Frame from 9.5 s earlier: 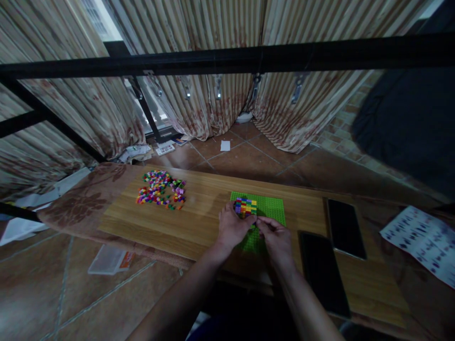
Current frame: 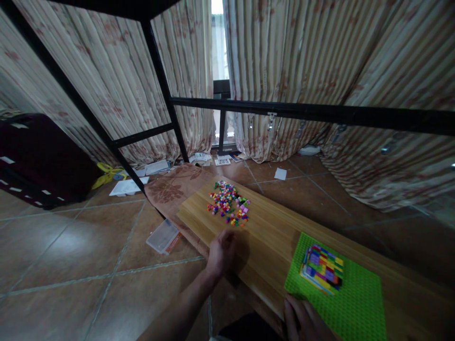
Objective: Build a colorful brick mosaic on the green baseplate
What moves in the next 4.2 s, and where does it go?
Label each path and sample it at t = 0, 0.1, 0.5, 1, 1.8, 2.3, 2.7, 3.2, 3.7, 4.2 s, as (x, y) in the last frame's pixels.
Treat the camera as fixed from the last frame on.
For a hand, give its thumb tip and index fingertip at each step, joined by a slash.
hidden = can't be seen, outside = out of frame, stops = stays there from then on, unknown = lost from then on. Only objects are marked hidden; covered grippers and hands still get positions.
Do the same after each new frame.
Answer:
small yellow brick: hidden hidden (285, 310) outside (357, 320) (340, 285) hidden hidden hidden hidden
left hand: (234, 240)/(238, 237) (246, 260)/(251, 257) (293, 321)/(286, 305) outside/(322, 335) (363, 335)/(344, 312) (320, 287)/(329, 278) (329, 295)/(342, 285) (331, 298)/(339, 286) (336, 302)/(342, 287) (334, 301)/(341, 287)

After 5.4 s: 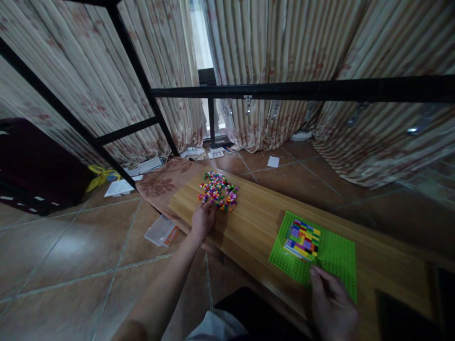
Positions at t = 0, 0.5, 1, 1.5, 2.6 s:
left hand: (213, 211)/(214, 207) (224, 215)/(225, 215) (306, 252)/(312, 253) (312, 262)/(311, 253) (306, 256)/(314, 250)
right hand: (314, 274)/(312, 271) (314, 272)/(310, 268) (318, 272)/(311, 265) (314, 269)/(307, 259) (317, 255)/(312, 247)

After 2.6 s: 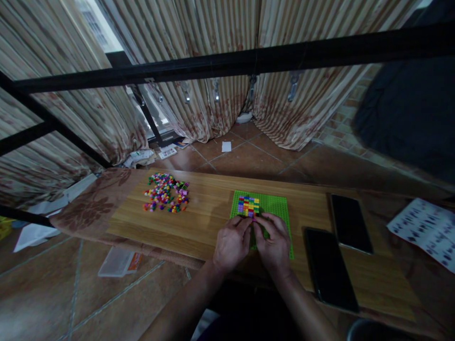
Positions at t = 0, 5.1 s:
left hand: (250, 229)/(256, 221) (187, 205)/(188, 202)

